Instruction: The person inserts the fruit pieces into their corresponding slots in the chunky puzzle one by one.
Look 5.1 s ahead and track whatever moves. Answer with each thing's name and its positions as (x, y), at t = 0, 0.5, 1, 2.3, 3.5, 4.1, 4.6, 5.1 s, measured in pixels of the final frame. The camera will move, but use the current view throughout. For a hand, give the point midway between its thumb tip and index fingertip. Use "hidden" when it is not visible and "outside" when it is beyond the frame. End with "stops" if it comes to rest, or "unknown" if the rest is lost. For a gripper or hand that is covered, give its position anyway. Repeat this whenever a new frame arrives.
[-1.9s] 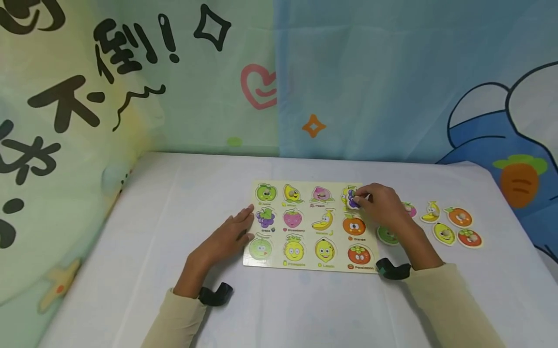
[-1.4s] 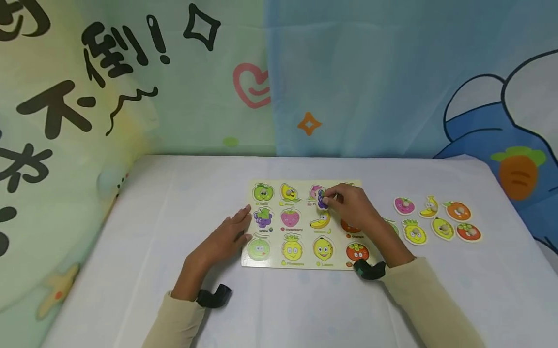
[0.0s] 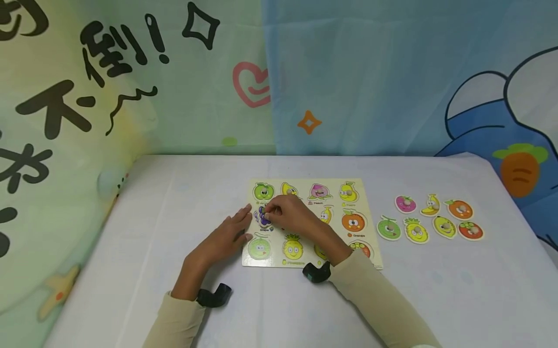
pink strawberry puzzle piece: (405, 204) (405, 204) (405, 204) (405, 204) (405, 204) (405, 204) (377, 191) (335, 190)
right hand: (278, 213) (274, 213) (273, 213) (325, 196) (415, 195) (412, 199) (386, 186) (345, 188)

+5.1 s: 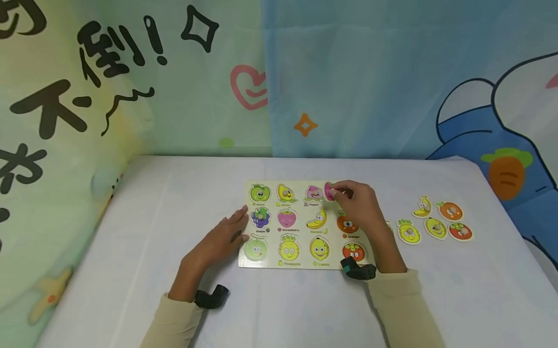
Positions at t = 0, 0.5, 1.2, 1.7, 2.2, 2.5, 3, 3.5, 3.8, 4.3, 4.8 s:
pink strawberry puzzle piece: (330, 191) (291, 208) (287, 218) stops
right hand: (340, 189) (302, 206) (297, 215) (295, 215) (301, 214) (318, 209) (357, 198) (404, 194) (429, 198) (439, 205) (432, 205)

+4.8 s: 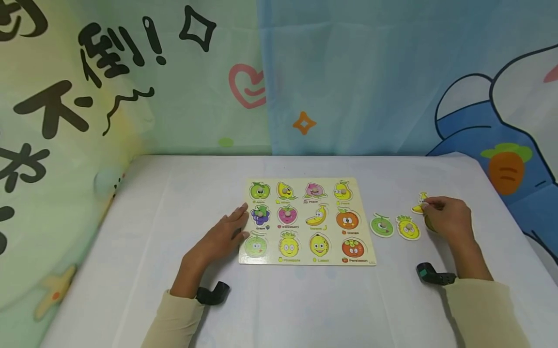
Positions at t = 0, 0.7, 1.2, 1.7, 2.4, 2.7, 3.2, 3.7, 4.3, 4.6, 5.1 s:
yellow banana puzzle piece: (423, 204) (392, 199) (353, 209) (321, 217) stops
right hand: (431, 202) (398, 200) (363, 208) (335, 214) (328, 216) (328, 215) (331, 214) (351, 208) (407, 197) (434, 198) (457, 199)

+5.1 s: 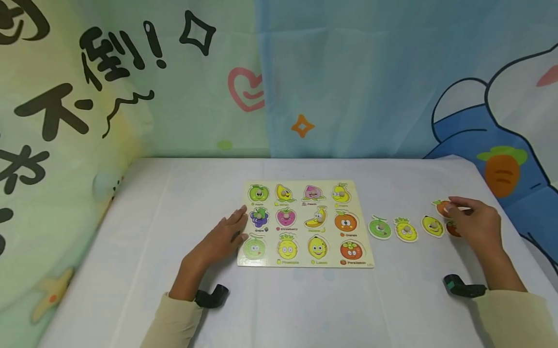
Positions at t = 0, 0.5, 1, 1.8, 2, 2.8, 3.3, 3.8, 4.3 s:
orange fruit puzzle piece: (446, 208) (443, 209) (428, 203) (384, 210) (372, 216) (346, 221) (345, 221) stops
right hand: (454, 201) (452, 206) (439, 201) (393, 209) (381, 214) (355, 218) stops

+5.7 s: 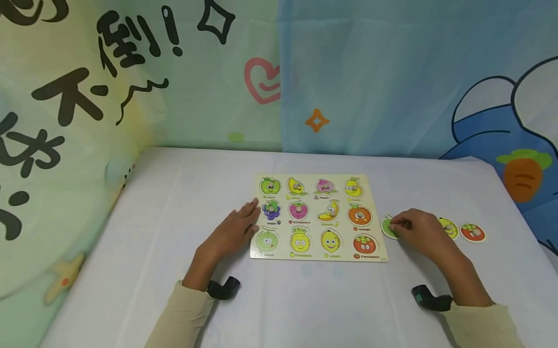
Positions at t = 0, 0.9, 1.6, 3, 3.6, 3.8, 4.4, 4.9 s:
green melon puzzle piece: (391, 227) (346, 211) (286, 226) (267, 241) stops
right hand: (397, 223) (355, 210) (296, 224) (278, 237) (279, 236) (279, 237) (293, 228) (334, 212)

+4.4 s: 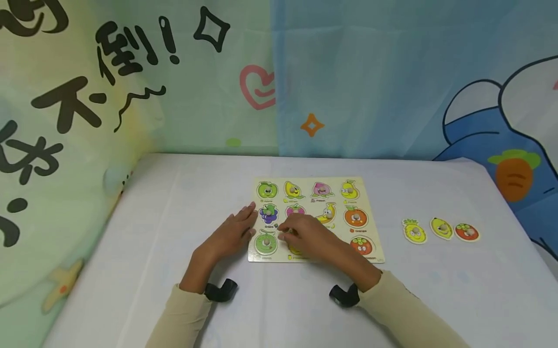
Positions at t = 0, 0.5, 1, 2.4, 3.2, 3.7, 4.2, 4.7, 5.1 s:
yellow pineapple puzzle piece: (414, 232) (414, 232) (414, 232) (414, 231) (382, 218) (353, 222) (319, 228) (299, 242) (298, 243)
right hand: (290, 231) (330, 214) (362, 215) (420, 228) (391, 214) (363, 221) (329, 226) (310, 238) (308, 239)

